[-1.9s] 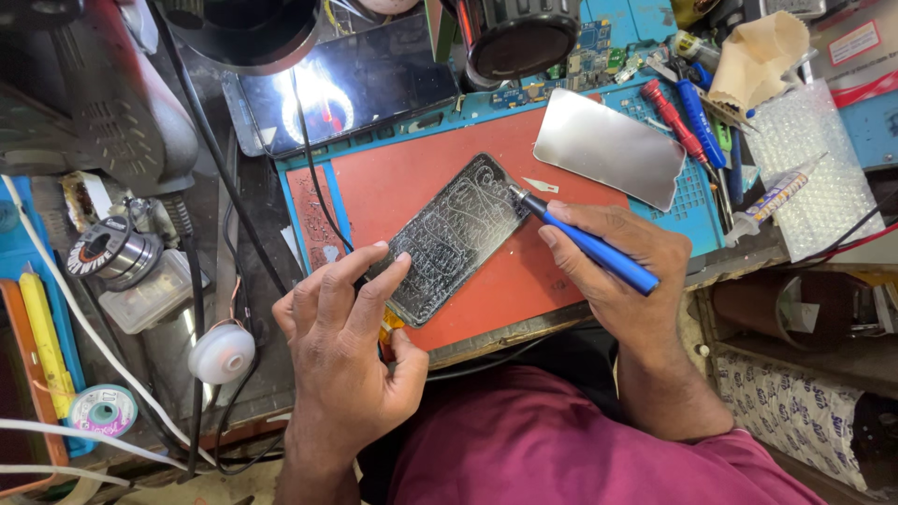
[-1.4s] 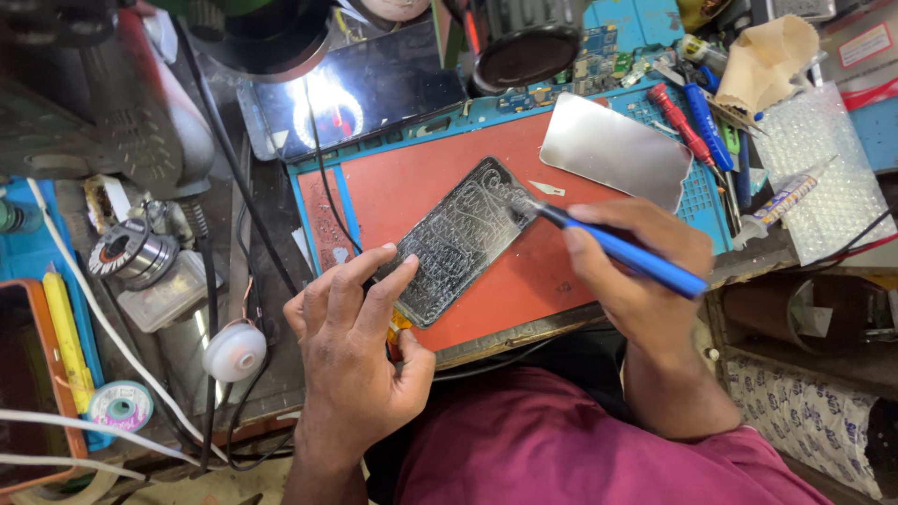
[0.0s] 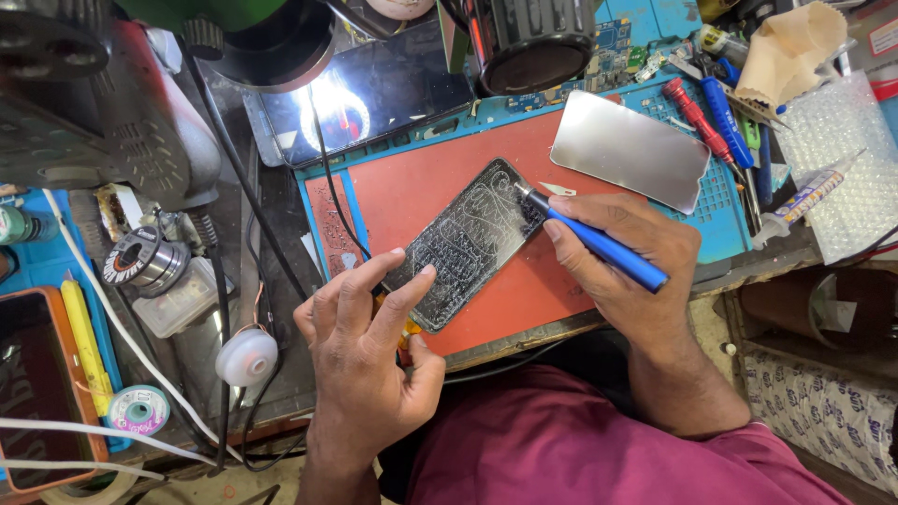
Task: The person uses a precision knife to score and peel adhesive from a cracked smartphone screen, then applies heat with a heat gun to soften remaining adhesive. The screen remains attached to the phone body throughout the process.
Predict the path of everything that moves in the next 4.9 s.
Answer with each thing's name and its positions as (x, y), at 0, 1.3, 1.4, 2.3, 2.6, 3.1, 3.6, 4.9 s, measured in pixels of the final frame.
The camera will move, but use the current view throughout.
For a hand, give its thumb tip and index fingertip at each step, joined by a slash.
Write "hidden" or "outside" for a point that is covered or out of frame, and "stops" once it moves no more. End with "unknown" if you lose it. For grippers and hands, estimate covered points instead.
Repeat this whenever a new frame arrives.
blue pen-shaped precision tool: (595, 241) (594, 218) (599, 220) (577, 217) (571, 223) (548, 243) (536, 260) (538, 264)
right hand: (556, 228)/(563, 199) (551, 204)/(561, 173) (557, 203)/(568, 172) (536, 208)/(544, 178) (530, 215)/(535, 185) (510, 240)/(510, 205) (496, 256)/(493, 225) (498, 255)/(496, 223)

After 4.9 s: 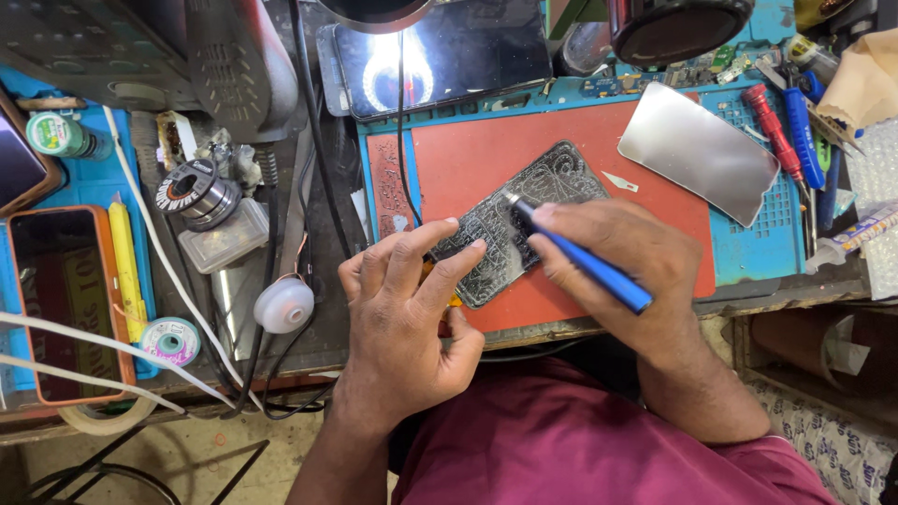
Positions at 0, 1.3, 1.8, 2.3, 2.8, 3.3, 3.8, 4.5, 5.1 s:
blue pen-shaped precision tool: (581, 255) (596, 253) (577, 277) (576, 290) (580, 292) (584, 295) (591, 298) (597, 299) (612, 297)
right hand: (540, 241)/(545, 208) (555, 234)/(567, 204) (539, 265)/(546, 238) (535, 274)/(540, 247) (540, 276)/(543, 251) (547, 279)/(547, 257) (552, 279)/(555, 258) (561, 277)/(563, 258) (573, 262)/(581, 250)

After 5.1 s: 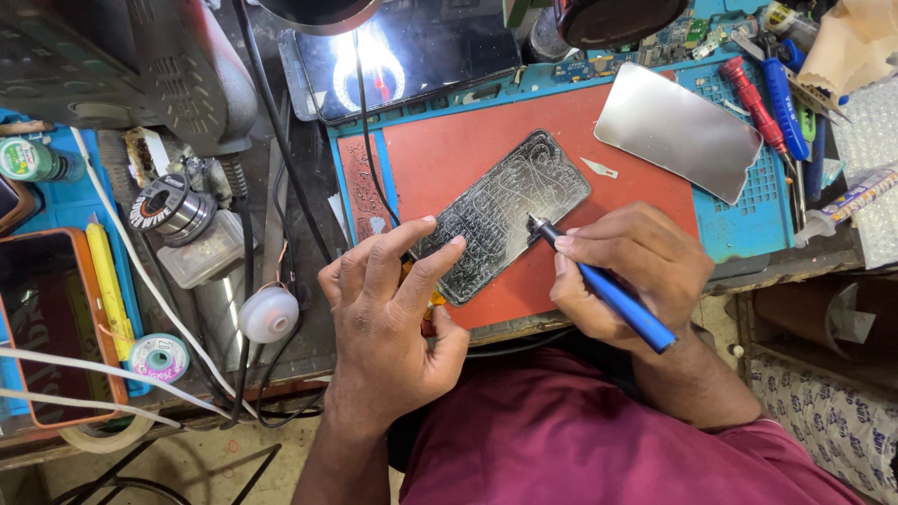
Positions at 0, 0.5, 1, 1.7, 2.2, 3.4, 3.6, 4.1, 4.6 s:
blue pen-shaped precision tool: (600, 285) (671, 297) (621, 351) (553, 366) (564, 373) (561, 375) (587, 381) (656, 384) (670, 374)
wooden drawer with metal handle: hidden hidden hidden hidden hidden (563, 306) (563, 306) (548, 287) (577, 328)
left hand: (440, 320)/(457, 244) (441, 316)/(438, 226) (527, 374)/(521, 356) (464, 372)/(461, 360) (491, 390)/(486, 381) (491, 389)/(488, 380) (482, 381)/(493, 355) (521, 330)/(536, 295) (511, 340)/(532, 325)
right hand: (560, 251)/(566, 239) (637, 273)/(625, 256) (617, 332)/(568, 325) (561, 363)/(535, 339) (549, 372)/(544, 353) (546, 378)/(542, 359) (587, 391)/(582, 369) (638, 389)/(640, 367) (649, 373)/(655, 363)

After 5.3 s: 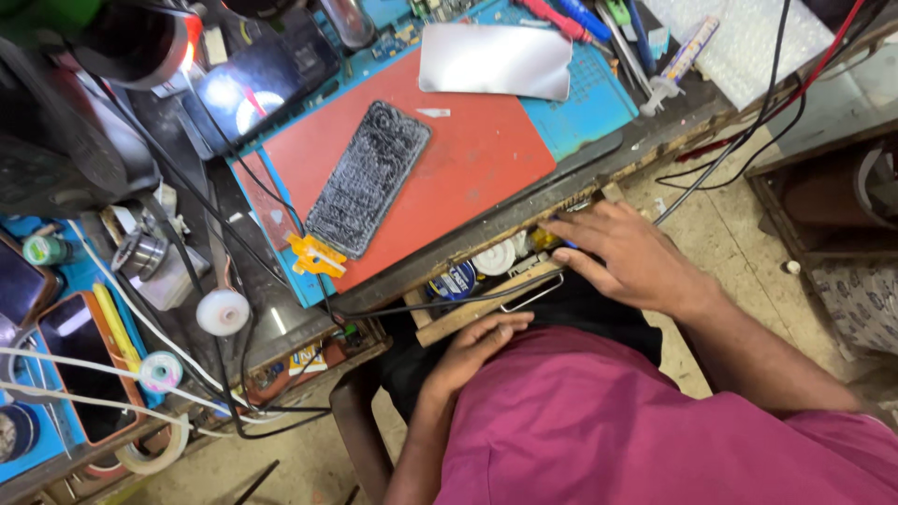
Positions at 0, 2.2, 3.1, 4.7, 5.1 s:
blue pen-shaped precision tool: (564, 240) (543, 239) stops
cracked phone screen with orange flex cable: (368, 178) (398, 210) (411, 215) hidden (413, 217)
left hand: (510, 326)/(529, 318) (376, 246)/(321, 202) (437, 252)/(382, 193) unknown

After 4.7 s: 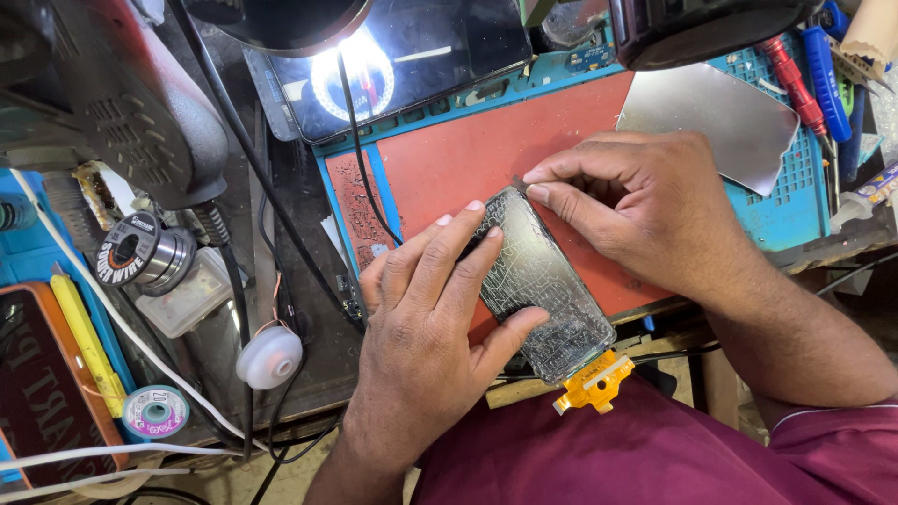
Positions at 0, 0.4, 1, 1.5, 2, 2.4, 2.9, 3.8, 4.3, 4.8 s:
small razor blade piece: hidden (521, 186) (519, 182) (519, 181) (514, 178) (511, 179) (514, 176) (526, 182) (533, 196) (549, 220)

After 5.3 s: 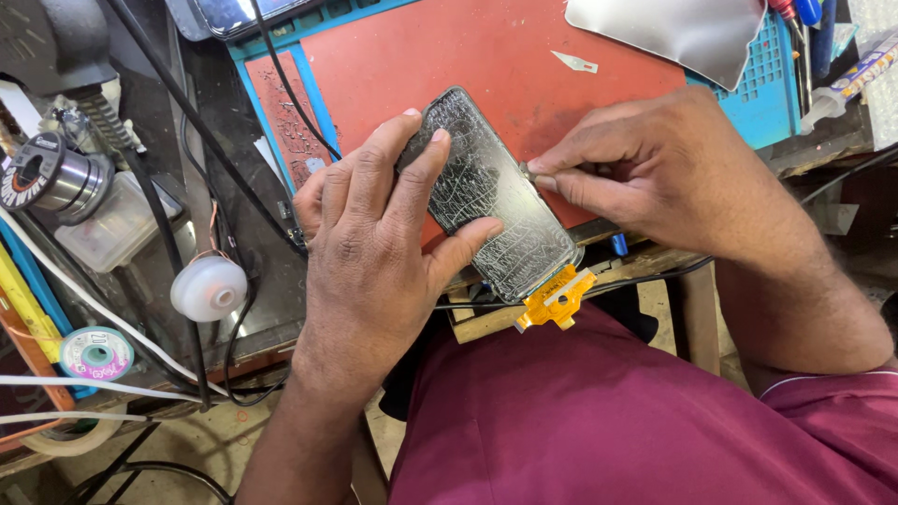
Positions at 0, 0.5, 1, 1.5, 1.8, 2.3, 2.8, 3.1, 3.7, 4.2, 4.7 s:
small razor blade piece: (526, 170) (541, 196) (552, 218) (556, 231) (562, 239) (658, 187) (470, 92) (474, 91) (479, 77) (476, 95) (479, 98)
right hand: (554, 186)/(542, 163) (572, 215)/(556, 193) (581, 239)/(568, 217) (589, 248)/(572, 227) (596, 259)/(579, 236) (660, 209)/(654, 185) (498, 104)/(492, 81) (499, 96)/(496, 79) (498, 87)/(497, 66) (491, 101)/(504, 85) (494, 102)/(497, 88)

